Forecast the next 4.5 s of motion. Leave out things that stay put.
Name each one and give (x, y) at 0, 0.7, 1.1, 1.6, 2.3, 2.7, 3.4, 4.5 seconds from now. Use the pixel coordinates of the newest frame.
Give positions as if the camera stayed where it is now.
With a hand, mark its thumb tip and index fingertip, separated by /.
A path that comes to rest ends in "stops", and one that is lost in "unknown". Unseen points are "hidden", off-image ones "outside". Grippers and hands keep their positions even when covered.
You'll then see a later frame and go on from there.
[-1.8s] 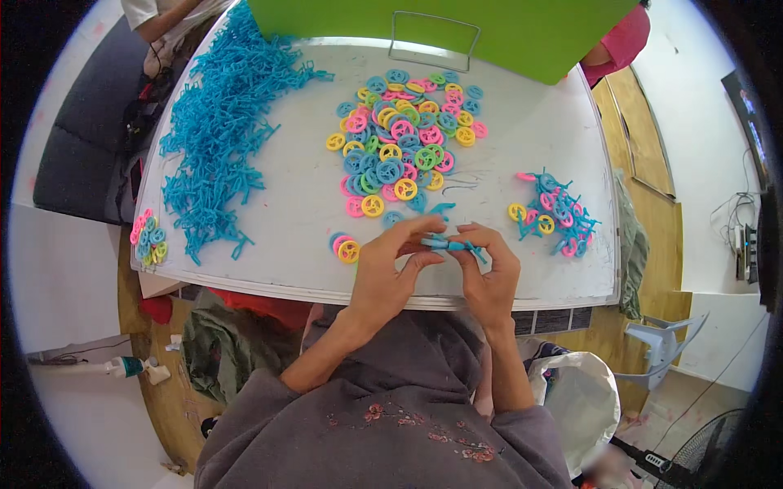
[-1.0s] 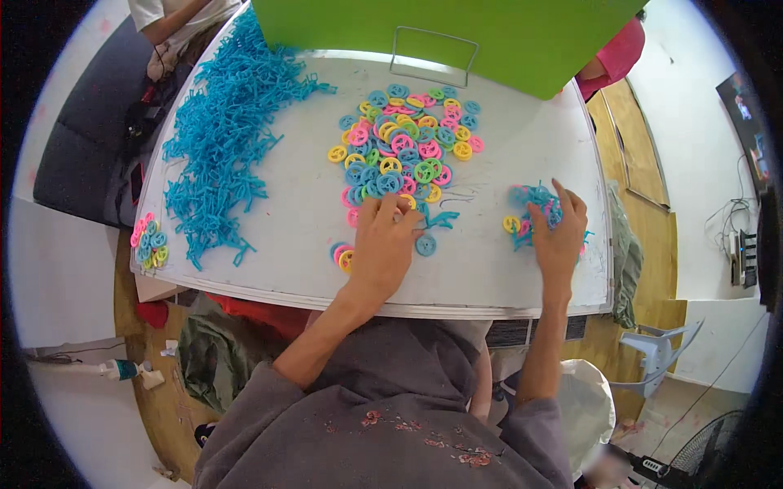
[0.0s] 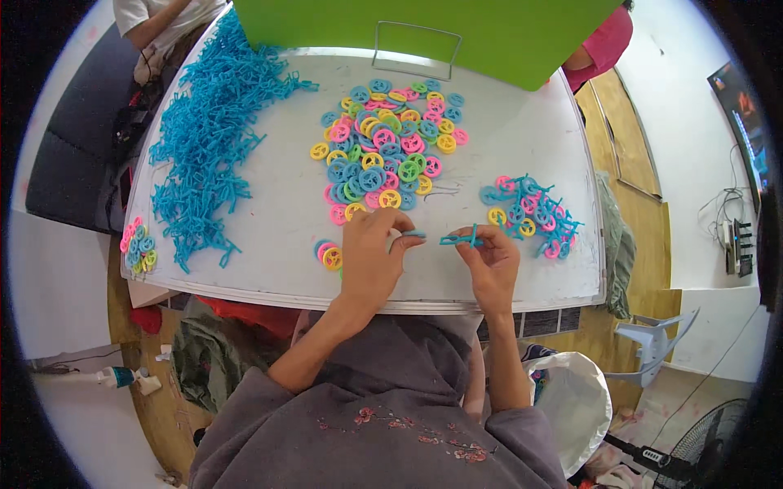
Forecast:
blue plastic bicycle frame: (462, 240) (449, 254) (443, 248) (435, 247) (433, 240) (435, 238) (425, 246) (419, 244)
left hand: (414, 240)/(408, 226) (423, 245)/(415, 242) (417, 241)/(409, 236) (403, 242)/(416, 222) (407, 236)/(410, 227) (404, 236)/(406, 228) (403, 236)/(403, 229) (390, 238)/(398, 228)
right hand: (458, 245)/(461, 232) (440, 258)/(442, 250) (434, 248)/(429, 254) (429, 253)/(431, 233) (428, 241)/(428, 240) (431, 239)/(429, 239) (423, 244)/(426, 235) (427, 251)/(425, 236)

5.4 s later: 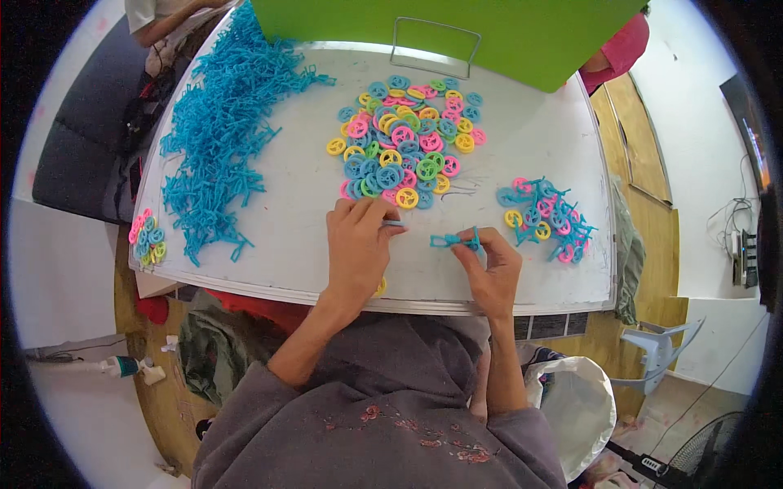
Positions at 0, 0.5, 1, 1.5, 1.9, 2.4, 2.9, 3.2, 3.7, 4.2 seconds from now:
blue plastic bicycle frame: (456, 241) (450, 254) (453, 246) (451, 239) (454, 240) (455, 246) (513, 230) (544, 198) hidden hidden
blue plastic wheel: (475, 243) (468, 257) (469, 251) (455, 263) (471, 250) (477, 254) (532, 235) hidden hidden hidden
blue plastic wheel: (393, 224) (421, 243) (429, 241) (431, 240) (432, 236) (431, 244) (490, 225) hidden hidden hidden
yellow plastic wheel: (347, 255) (347, 255) (347, 255) (347, 255) (347, 255) (347, 255) (354, 247) (358, 242) (370, 232) (370, 232)
left hand: (393, 230)/(394, 208) (418, 238)/(413, 233) (423, 238)/(420, 234) (411, 238)/(418, 232) (411, 238)/(417, 233) (415, 247)/(424, 230) (404, 264)/(394, 229) (371, 252)/(359, 216) (247, 162)/(249, 153) (248, 155)/(251, 144)
right hand: (457, 247)/(460, 236) (451, 257)/(454, 243) (448, 253)/(451, 246) (451, 241)/(444, 240) (450, 246)/(455, 242) (452, 251)/(457, 239) (519, 237)/(522, 227) (558, 206)/(569, 197) (567, 215)/(577, 204) (479, 236)/(482, 228)

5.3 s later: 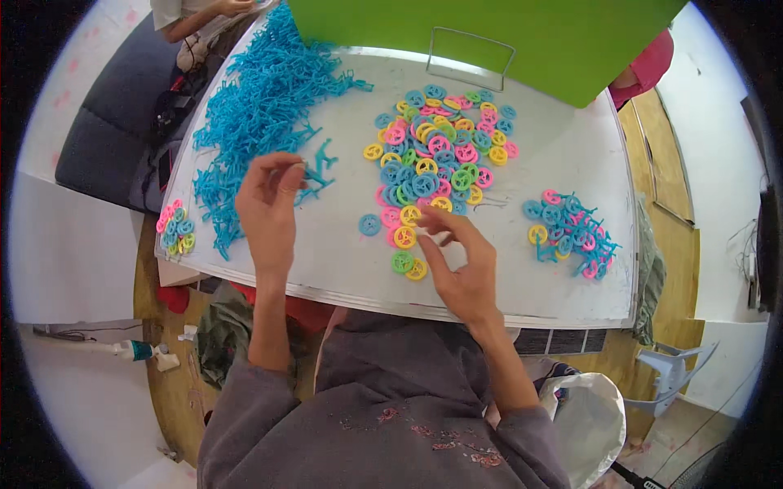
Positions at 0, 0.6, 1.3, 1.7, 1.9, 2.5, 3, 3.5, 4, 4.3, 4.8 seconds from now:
blue plastic bicycle frame: (306, 175) (432, 232) (458, 247) (467, 251) (475, 253) (467, 251) (459, 245) (460, 247) (457, 244) (444, 273) (488, 232)
blue plastic wheel: (369, 225) (396, 232) (426, 240) (438, 242) (443, 246) (441, 244) (442, 238) (445, 235) (443, 238) (437, 254) (506, 242)
left hand: (299, 166)/(296, 158) (397, 219)/(398, 212) (421, 238)/(424, 233) (436, 239)/(438, 239) (440, 243)/(441, 244) (440, 242)/(439, 243) (437, 234)/(436, 229) (438, 233)/(439, 227) (430, 234)/(433, 226) (429, 237)/(436, 234) (422, 192)/(420, 173)
right hand: (426, 239)/(430, 209) (416, 238)/(423, 215) (444, 254)/(451, 241) (455, 261)/(464, 244) (458, 260)/(468, 248) (451, 255)/(458, 247) (457, 245)/(462, 232) (456, 240)/(459, 238) (452, 248)/(457, 234) (456, 282)/(452, 258) (482, 247)/(486, 232)

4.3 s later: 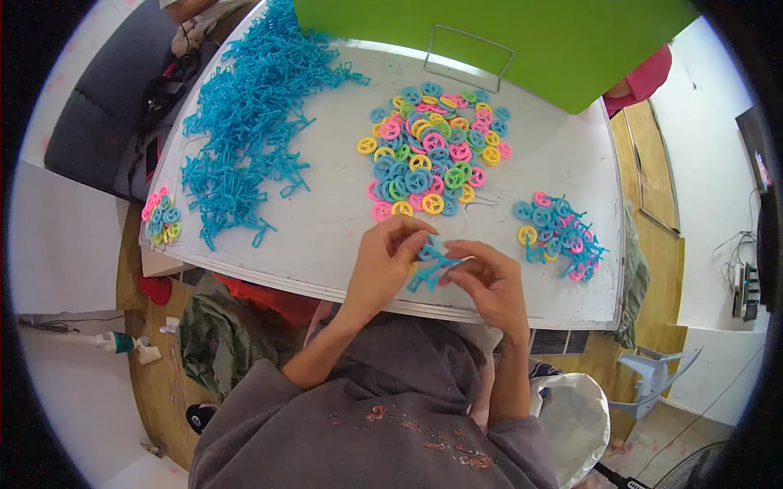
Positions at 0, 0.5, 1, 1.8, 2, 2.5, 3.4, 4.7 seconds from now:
blue plastic bicycle frame: (434, 270) (480, 231) (467, 230) (461, 246) (465, 250) (467, 240) (465, 234) (572, 217)
blue plastic wheel: (428, 251) (497, 241) (485, 236) (480, 248) (482, 254) (486, 246) (482, 242) hidden
blue plastic wheel: hidden hidden (409, 185) (437, 232) (436, 234) (445, 231) (445, 230) hidden
left hand: (421, 234)/(427, 231) (414, 188)/(413, 168) (400, 194)/(405, 179) (433, 227)/(429, 224) (434, 229)/(430, 225) (432, 231)/(438, 227) (422, 226)/(433, 222) (302, 194)/(300, 177)
right hand: (446, 279)/(443, 255) (473, 246)/(478, 230) (469, 238)/(475, 229) (462, 256)/(466, 241) (469, 253)/(471, 239) (464, 249)/(466, 239) (460, 240)/(462, 233) (574, 219)/(582, 210)

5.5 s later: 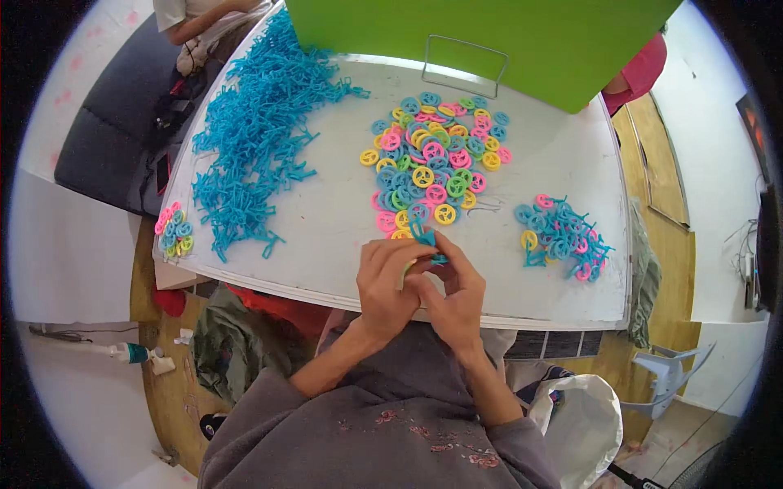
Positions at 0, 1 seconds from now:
blue plastic bicycle frame: (423, 238) (447, 254)
left hand: (418, 263)/(425, 249) (389, 233)/(387, 221)
right hand: (418, 267)/(431, 233) (454, 261)/(451, 249)

